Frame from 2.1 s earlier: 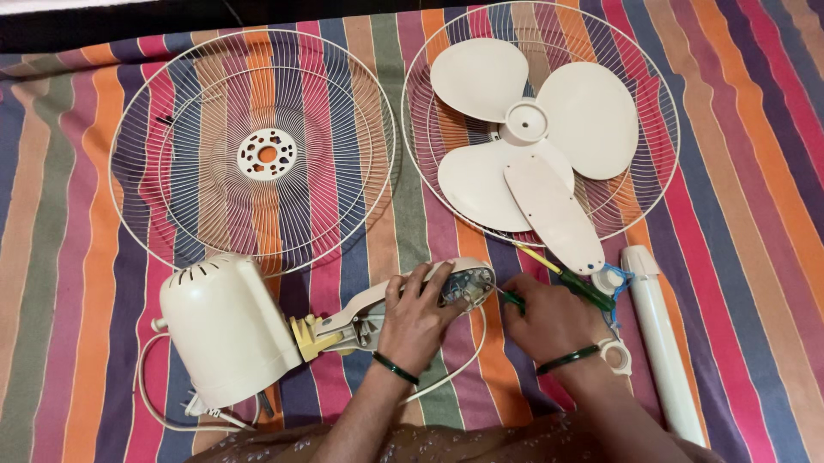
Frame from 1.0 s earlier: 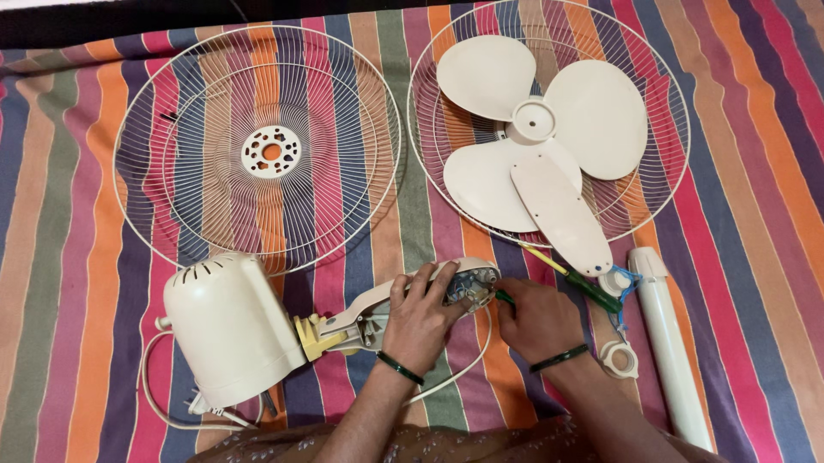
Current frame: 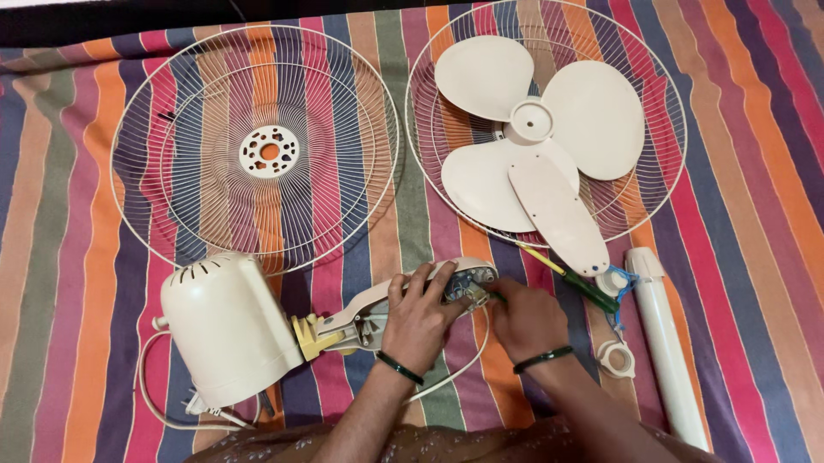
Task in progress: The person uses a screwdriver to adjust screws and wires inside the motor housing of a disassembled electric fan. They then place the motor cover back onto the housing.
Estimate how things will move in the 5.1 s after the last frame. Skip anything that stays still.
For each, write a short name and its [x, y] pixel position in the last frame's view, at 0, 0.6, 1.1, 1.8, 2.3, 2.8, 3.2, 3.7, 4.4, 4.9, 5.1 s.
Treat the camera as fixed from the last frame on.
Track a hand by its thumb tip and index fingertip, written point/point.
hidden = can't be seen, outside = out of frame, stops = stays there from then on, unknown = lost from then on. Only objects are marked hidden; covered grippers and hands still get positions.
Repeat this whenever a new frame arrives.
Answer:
small green-handled screwdriver: [496, 297] [510, 308] [523, 305] [537, 311] [526, 327] stops
oblong cream cover plate: [558, 216] [558, 216] [558, 216] [558, 216] [558, 216] [577, 212] [542, 221] [472, 313] [463, 339] stops
left hand: [448, 310]/[470, 299] [445, 311]/[468, 298] [435, 315]/[465, 296] [404, 353]/[425, 325] [373, 352]/[392, 313] [354, 337]/[363, 304] [348, 322]/[349, 295] [369, 352]/[363, 311] [376, 362]/[394, 368] [373, 373]/[386, 380] [365, 363]/[379, 372]
right hand: [494, 302]/[492, 291] [507, 291]/[498, 292] [533, 305]/[523, 296] [539, 314]/[536, 289] [627, 268]/[606, 263] [609, 253]/[604, 251] [601, 257]/[598, 244] [561, 284]/[549, 267] [537, 297]/[538, 277] [553, 291]/[563, 269] [555, 286]/[565, 267]

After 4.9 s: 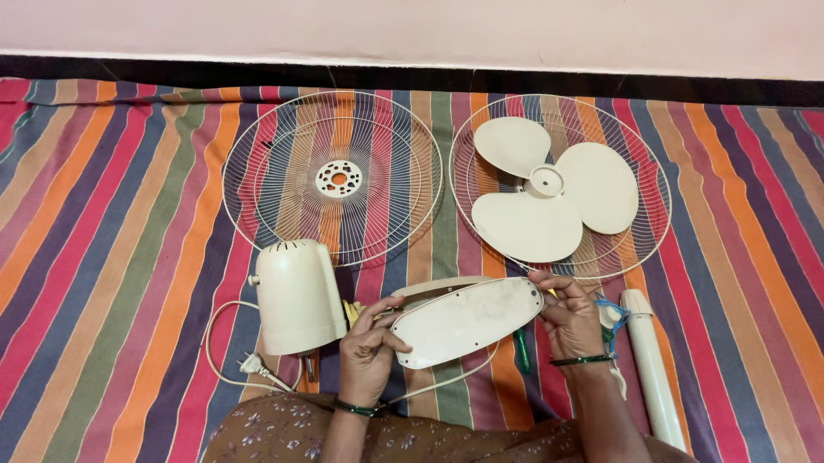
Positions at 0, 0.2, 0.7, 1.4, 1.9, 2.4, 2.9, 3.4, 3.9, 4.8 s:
oblong cream cover plate: [466, 323] [467, 322] [467, 322] [463, 322] [461, 321] [460, 323] [462, 322] [463, 321] [461, 296] [460, 298]
left hand: [396, 346]/[407, 344] [391, 339]/[402, 340] [392, 331]/[402, 334] [380, 332]/[393, 327] [379, 332]/[392, 327] [379, 329]/[390, 326] [380, 329]/[393, 327] [394, 323]/[402, 315] [403, 324]/[397, 307] [407, 323]/[393, 295]
right hand: [538, 303]/[544, 283] [540, 300]/[546, 283] [541, 303]/[548, 289] [538, 304]/[548, 299] [536, 304]/[547, 300] [535, 305]/[545, 300] [536, 310]/[544, 298] [540, 312]/[543, 292] [532, 296]/[525, 287] [528, 298]/[523, 284]

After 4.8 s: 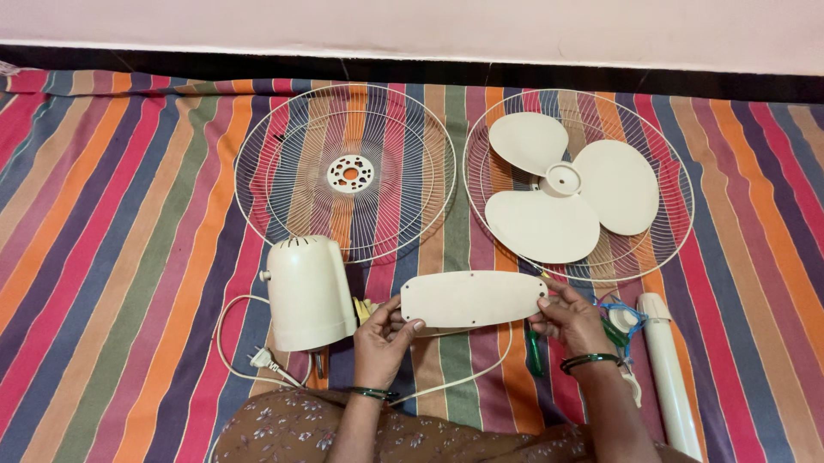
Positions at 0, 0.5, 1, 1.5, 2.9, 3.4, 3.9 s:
oblong cream cover plate: [472, 298] [471, 330] [470, 313] [464, 309] [507, 335] [515, 355] [505, 346]
left hand: [419, 322]/[405, 294] [411, 342]/[407, 328] [409, 327]/[403, 318] [404, 321]/[398, 315] [455, 371]/[448, 362] [483, 345]/[501, 318] [480, 336]/[486, 302]
right hand: [542, 299]/[538, 285] [529, 320]/[526, 309] [530, 305]/[534, 290] [525, 303]/[529, 293] [557, 319]/[550, 313] [560, 320]/[554, 323] [559, 321]/[549, 320]

